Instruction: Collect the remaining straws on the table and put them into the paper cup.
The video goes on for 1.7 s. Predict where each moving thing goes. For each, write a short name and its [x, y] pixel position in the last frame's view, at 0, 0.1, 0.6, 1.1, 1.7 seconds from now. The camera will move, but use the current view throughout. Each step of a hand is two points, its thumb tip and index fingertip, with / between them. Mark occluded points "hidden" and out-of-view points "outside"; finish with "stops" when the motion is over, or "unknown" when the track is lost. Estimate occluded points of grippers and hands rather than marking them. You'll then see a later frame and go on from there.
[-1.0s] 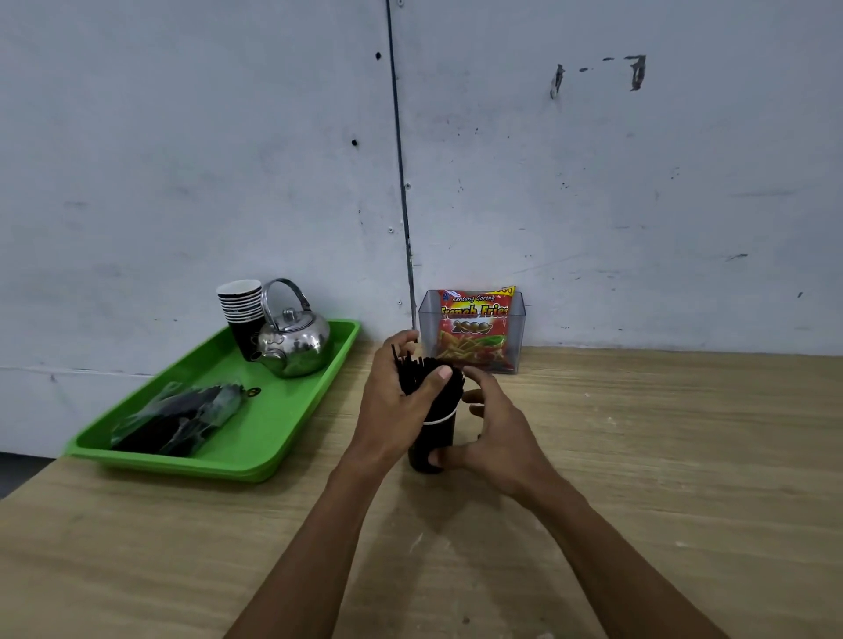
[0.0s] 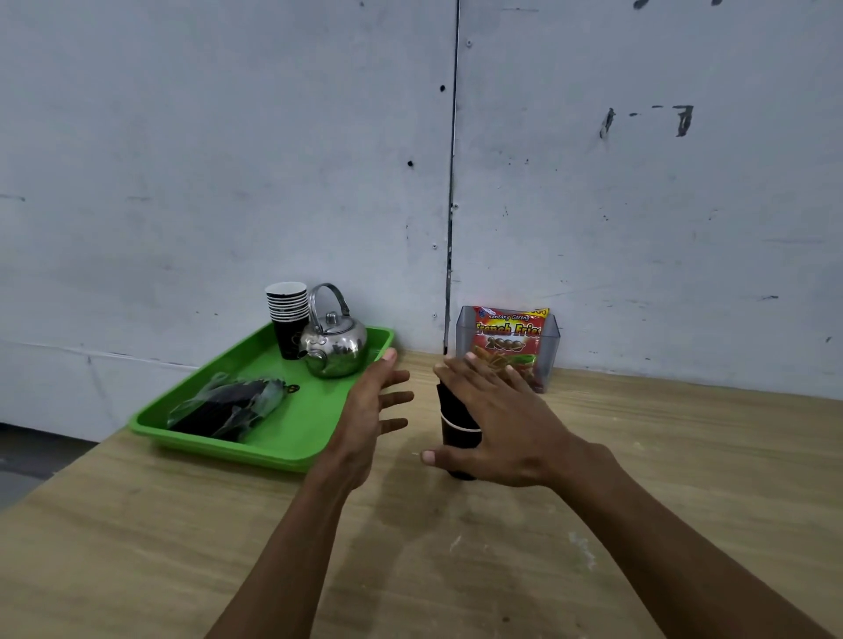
black paper cup: [458, 444] [458, 444] [458, 444] [472, 444] [429, 370]
bunch of black straws: [453, 404] [452, 406] [466, 398] [473, 395] [428, 336]
left hand: [391, 354]/[409, 355] [396, 347]/[412, 353] [414, 412]/[424, 371] [491, 465]/[459, 411] [437, 381]/[410, 359]
right hand: [421, 447]/[434, 355] [422, 450]/[431, 360] [444, 443]/[464, 346] [503, 466]/[496, 438] [512, 458]/[503, 447]

